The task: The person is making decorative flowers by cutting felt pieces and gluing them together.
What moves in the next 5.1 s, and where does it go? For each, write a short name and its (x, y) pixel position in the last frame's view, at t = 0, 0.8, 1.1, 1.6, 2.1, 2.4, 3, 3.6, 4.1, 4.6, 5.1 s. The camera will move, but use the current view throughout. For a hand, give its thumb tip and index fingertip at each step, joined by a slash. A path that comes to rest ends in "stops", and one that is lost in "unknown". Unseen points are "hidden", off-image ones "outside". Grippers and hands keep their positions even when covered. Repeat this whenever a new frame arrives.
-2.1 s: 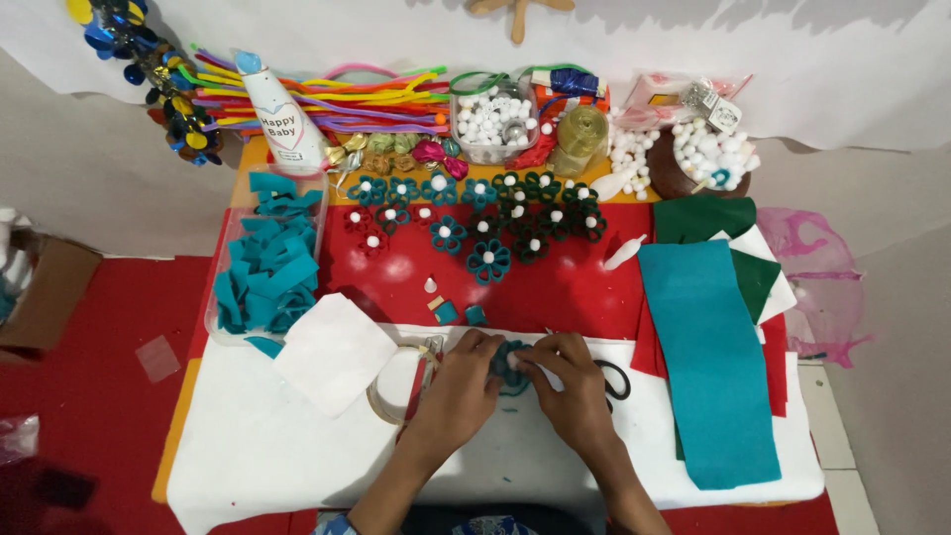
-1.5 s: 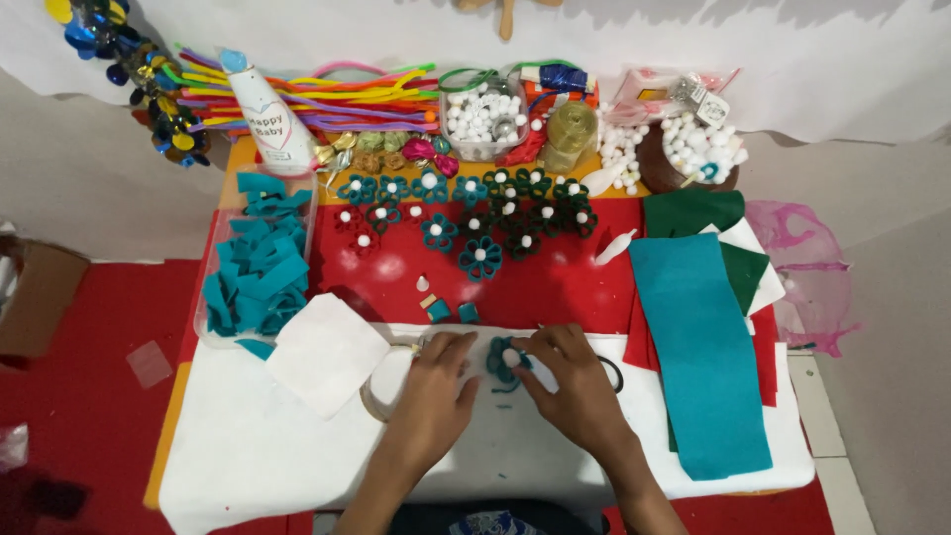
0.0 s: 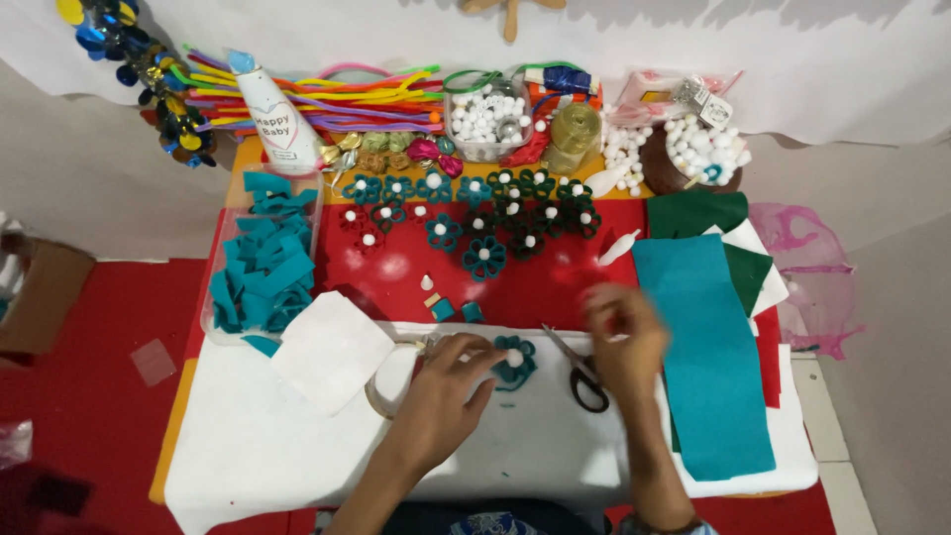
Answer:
small white glue bottle: (617, 248) (621, 293) (590, 366) (551, 373) (548, 373) (551, 372) (589, 376) (670, 351) (651, 234) (629, 216) (627, 216)
left hand: (490, 381)/(508, 354) (513, 353)/(516, 350) (516, 344)/(521, 347) (516, 342)/(518, 342) (516, 344)/(517, 343) (516, 343)/(516, 343) (513, 349)/(513, 351) (497, 344)/(503, 353) (508, 366)/(512, 347) (512, 362)/(505, 357) (507, 373)/(501, 338)
right hand: (598, 307)/(594, 301) (618, 307)/(616, 282) (591, 384)/(594, 358) (556, 387)/(556, 361) (558, 385)/(555, 361) (564, 387)/(561, 363) (589, 391)/(593, 365) (665, 363)/(679, 355) (639, 240)/(669, 237) (620, 228)/(640, 225) (634, 265)/(656, 240)

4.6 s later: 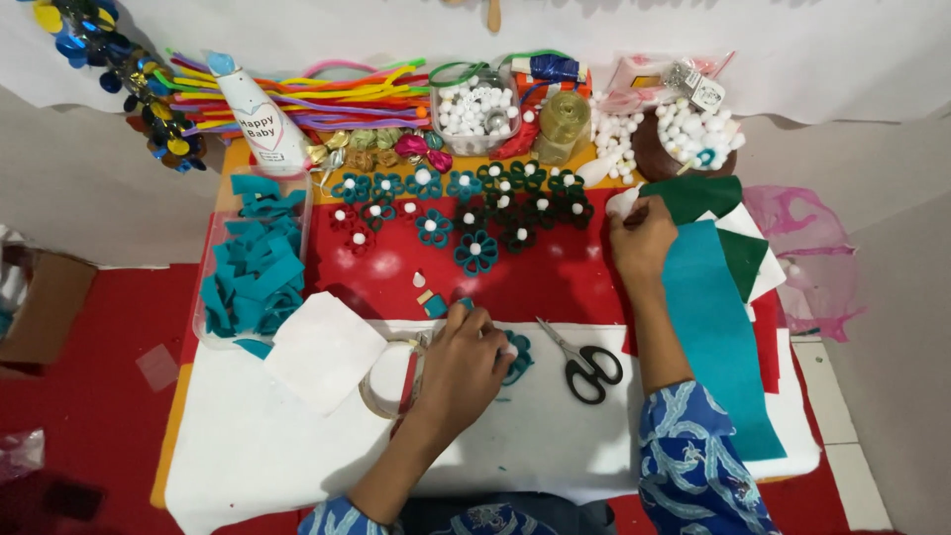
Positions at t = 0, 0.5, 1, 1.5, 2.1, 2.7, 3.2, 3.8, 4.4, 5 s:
teal felt flower: (513, 357) (513, 357) (507, 356) (505, 354) (504, 355) (505, 356) (504, 356) (528, 317) (563, 252) (557, 245)
white pom-pom: (511, 352) (508, 353) (507, 353) (505, 353) (505, 352) (505, 351) (507, 351) (535, 314) (566, 251) (559, 242)
left hand: (507, 355)/(500, 350) (501, 366)/(494, 332) (503, 376)/(499, 329) (486, 377)/(482, 327) (463, 382)/(456, 330) (463, 385)/(455, 332) (451, 393)/(439, 335) (441, 383)/(430, 339) (428, 380)/(421, 334) (428, 387)/(421, 341)
right hand: (615, 216)/(634, 212) (628, 253)/(649, 227) (532, 378)/(527, 337) (530, 368)/(524, 336) (509, 357)/(506, 346) (508, 357)/(508, 349) (490, 382)/(487, 322) (519, 334)/(510, 298) (568, 278)/(572, 219) (565, 266)/(574, 229)

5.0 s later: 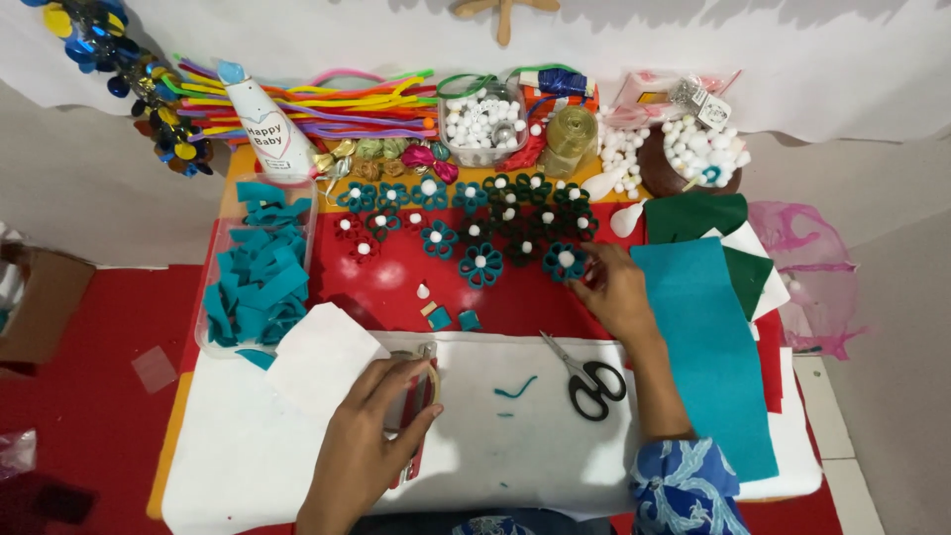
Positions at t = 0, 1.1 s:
left hand: (436, 407)/(430, 360) (273, 279)/(275, 265)
right hand: (572, 283)/(581, 246) (598, 405)/(612, 370)

